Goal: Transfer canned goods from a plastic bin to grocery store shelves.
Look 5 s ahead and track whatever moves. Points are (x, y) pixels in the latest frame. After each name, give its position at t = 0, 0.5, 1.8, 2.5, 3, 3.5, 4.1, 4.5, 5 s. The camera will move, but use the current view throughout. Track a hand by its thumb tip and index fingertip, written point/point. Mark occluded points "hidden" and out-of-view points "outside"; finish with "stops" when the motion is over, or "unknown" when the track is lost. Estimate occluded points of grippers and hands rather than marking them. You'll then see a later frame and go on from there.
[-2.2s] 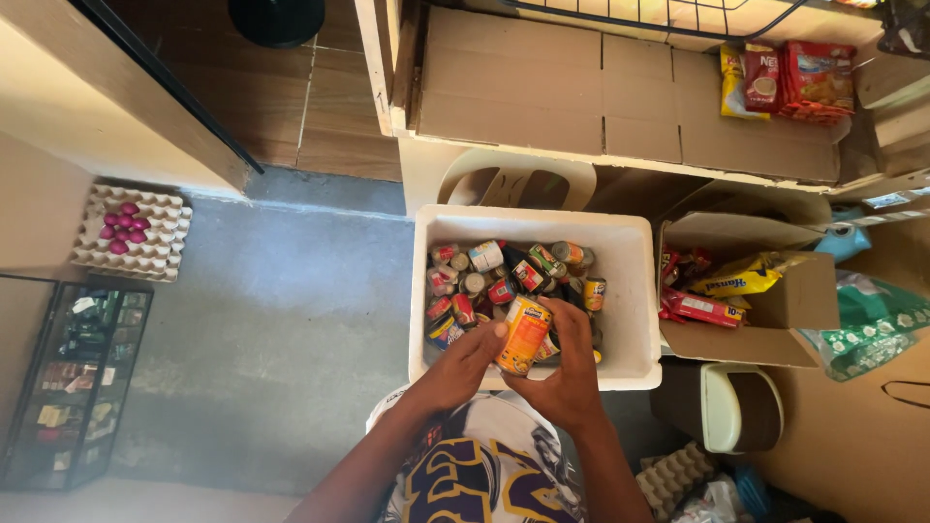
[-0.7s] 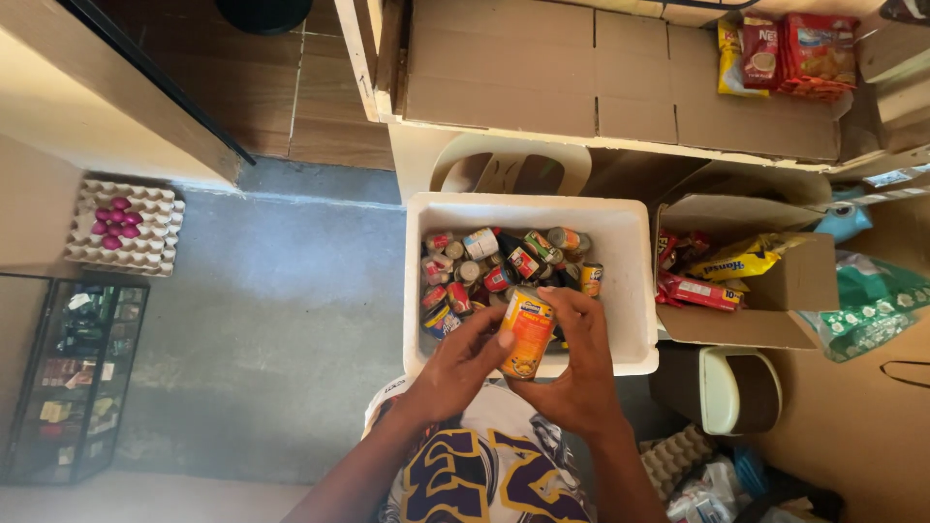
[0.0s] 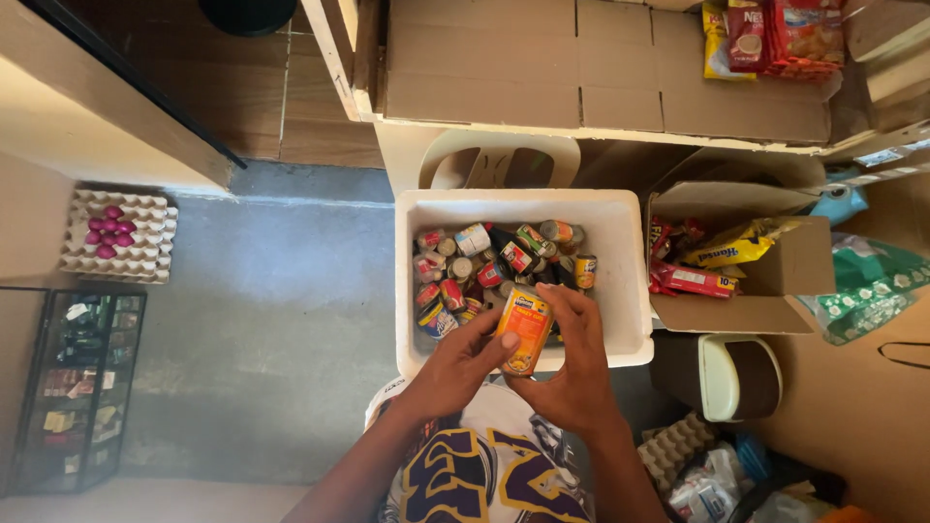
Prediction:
orange-yellow Argentina can: (523, 331) (525, 333) (524, 334) (530, 332) (529, 330) (522, 326) (502, 283) (510, 151) outside
left hand: (514, 335)/(527, 316) (515, 337)/(529, 314) (515, 339)/(529, 321) (517, 337)/(533, 318) (516, 334)/(519, 301) (507, 332)/(521, 309) (510, 320)/(487, 250) (509, 208)/(499, 89) outside
right hand: (510, 367)/(541, 289) (514, 367)/(546, 289) (515, 370)/(546, 292) (509, 369)/(554, 285) (509, 366)/(552, 289) (501, 359)/(562, 280) (490, 327)/(536, 243) (489, 223)/(568, 95) outside

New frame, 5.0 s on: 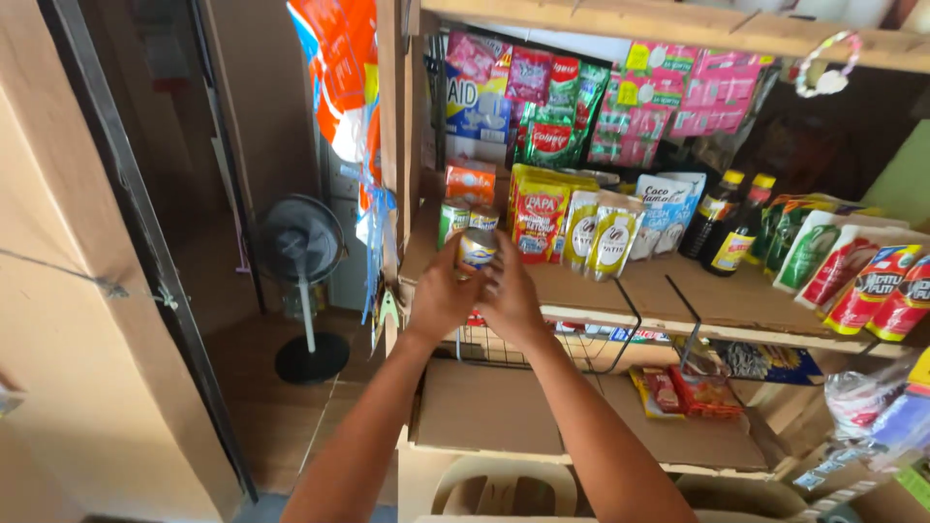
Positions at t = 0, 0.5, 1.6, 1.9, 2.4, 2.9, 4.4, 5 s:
orange-yellow Argentina can: (477, 253) (451, 236) (448, 239) (447, 232) (444, 234) (446, 230) hidden hidden
left hand: (485, 273)/(468, 234) (460, 249)/(429, 220) (464, 255)/(435, 224) (465, 251)/(435, 222) (466, 246)/(427, 212) (470, 237)/(420, 209) outside outside
right hand: (472, 290)/(498, 231) (453, 259)/(464, 228) (458, 267)/(480, 242) (458, 263)/(477, 232) (457, 257)/(477, 232) (469, 252)/(485, 233) outside outside

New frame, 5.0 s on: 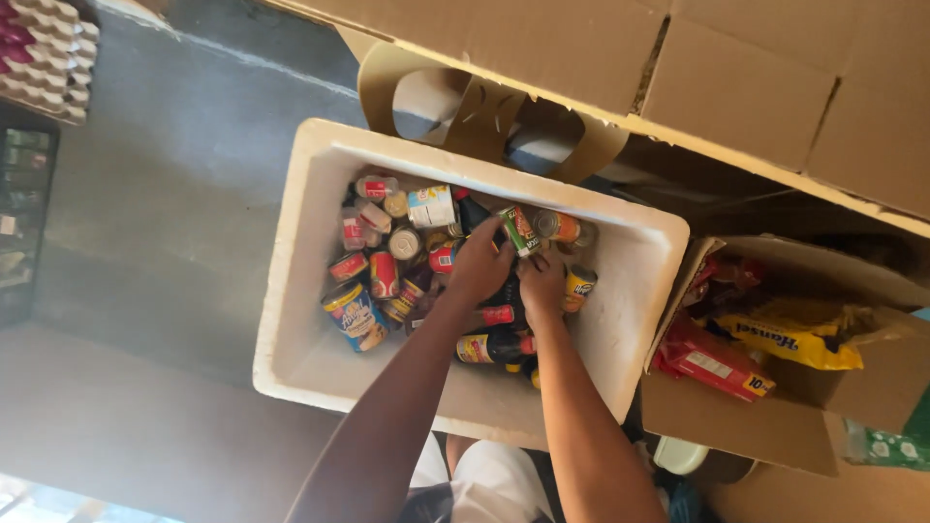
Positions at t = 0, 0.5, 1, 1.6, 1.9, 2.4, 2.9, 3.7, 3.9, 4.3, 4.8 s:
green Fresca tuna can: (519, 231) (522, 241) (496, 286) (441, 385) (426, 389) (449, 463) outside (518, 486) (517, 471) outside outside
left hand: (507, 244)/(499, 220) (517, 246)/(509, 218) (495, 289)/(466, 263) (438, 372)/(432, 324) (395, 354)/(398, 314) (400, 396)/(455, 436) outside/(548, 487) (461, 479)/(517, 479) (461, 433)/(499, 406) outside/(524, 469) outside/(545, 521)
right hand: (524, 259)/(529, 252) (514, 252)/(524, 240) (498, 307)/(519, 282) (443, 449)/(451, 364) (455, 434)/(434, 380) outside/(508, 435) outside/(548, 483) outside/(587, 465) outside/(597, 512) outside outside

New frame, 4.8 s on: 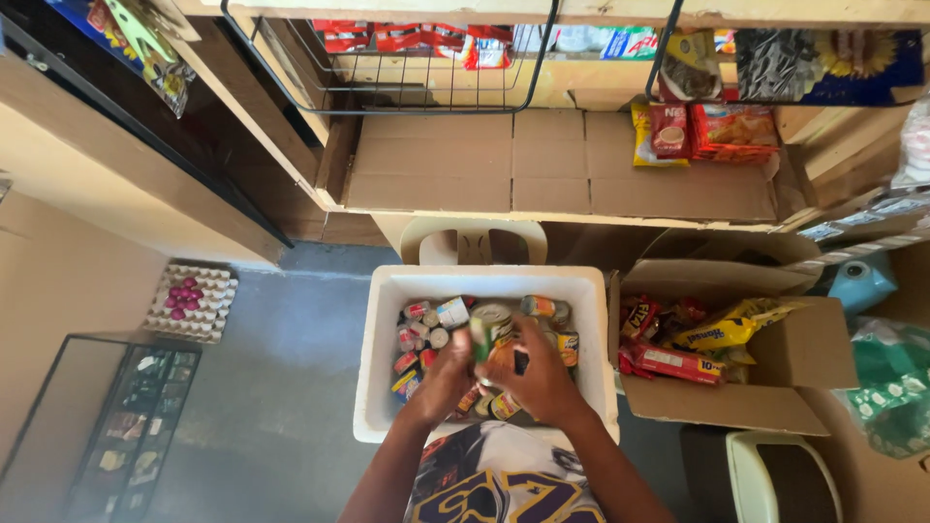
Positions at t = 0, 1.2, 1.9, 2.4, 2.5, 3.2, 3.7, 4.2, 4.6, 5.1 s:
green Fresca tuna can: (493, 338) (471, 322) (490, 342) (492, 340) (493, 339) (493, 344) (492, 352) stops
left hand: (454, 328)/(497, 341) (467, 329)/(466, 307) (463, 334)/(499, 335) (466, 328)/(506, 328) (464, 326)/(503, 322) (488, 338)/(504, 330) (472, 336)/(505, 345) (483, 342)/(507, 334) (482, 341)/(505, 326) (478, 340)/(504, 326)
right hand: (479, 371)/(497, 321) (479, 364)/(494, 311) (489, 392)/(521, 308) (492, 391)/(526, 304) (491, 391)/(523, 304) (495, 389)/(517, 308) (496, 396)/(515, 310) stops

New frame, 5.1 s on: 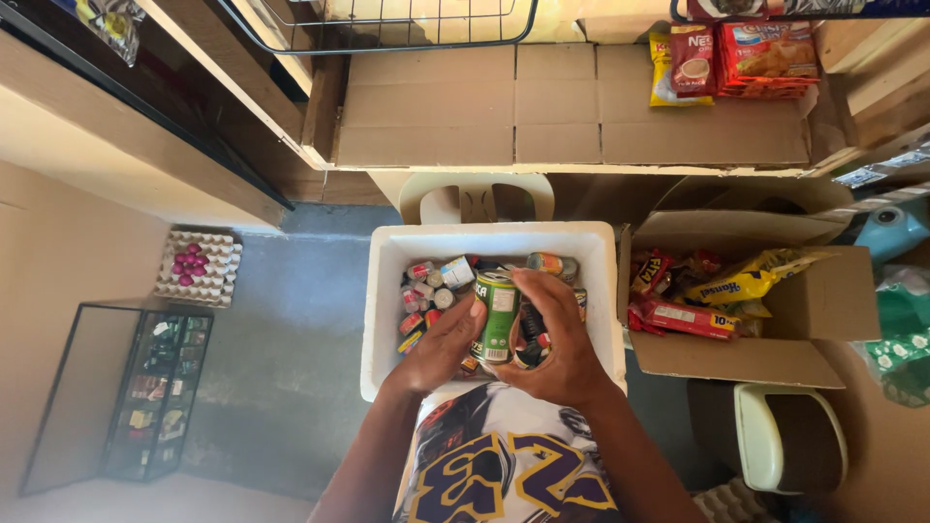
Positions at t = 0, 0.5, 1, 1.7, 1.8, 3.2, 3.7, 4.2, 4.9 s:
green Fresca tuna can: (494, 318) (491, 316) (497, 314) (495, 317) (495, 316) outside outside outside outside
left hand: (478, 305)/(507, 288) (462, 293)/(518, 305) (471, 296)/(496, 295) (470, 296)/(498, 303) (471, 297)/(497, 301) outside outside outside outside
right hand: (494, 363)/(517, 280) (492, 366)/(519, 269) (495, 359)/(524, 274) (496, 360)/(521, 278) (495, 361)/(519, 277) (227, 7)/outside outside outside outside

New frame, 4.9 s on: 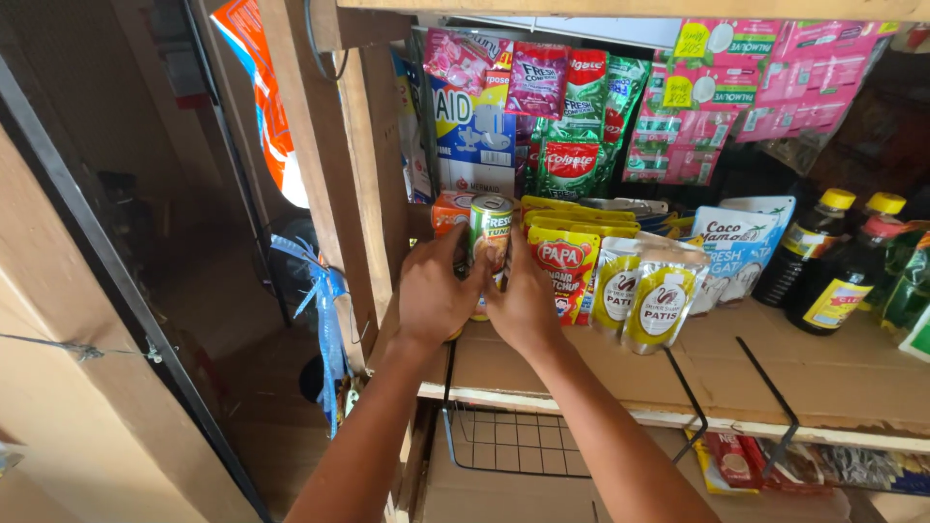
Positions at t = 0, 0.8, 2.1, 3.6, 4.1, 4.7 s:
left hand: (485, 252)/(461, 224) (506, 318)/(491, 273) outside outside outside outside
right hand: (481, 260)/(506, 215) (513, 317)/(514, 293) outside outside outside outside

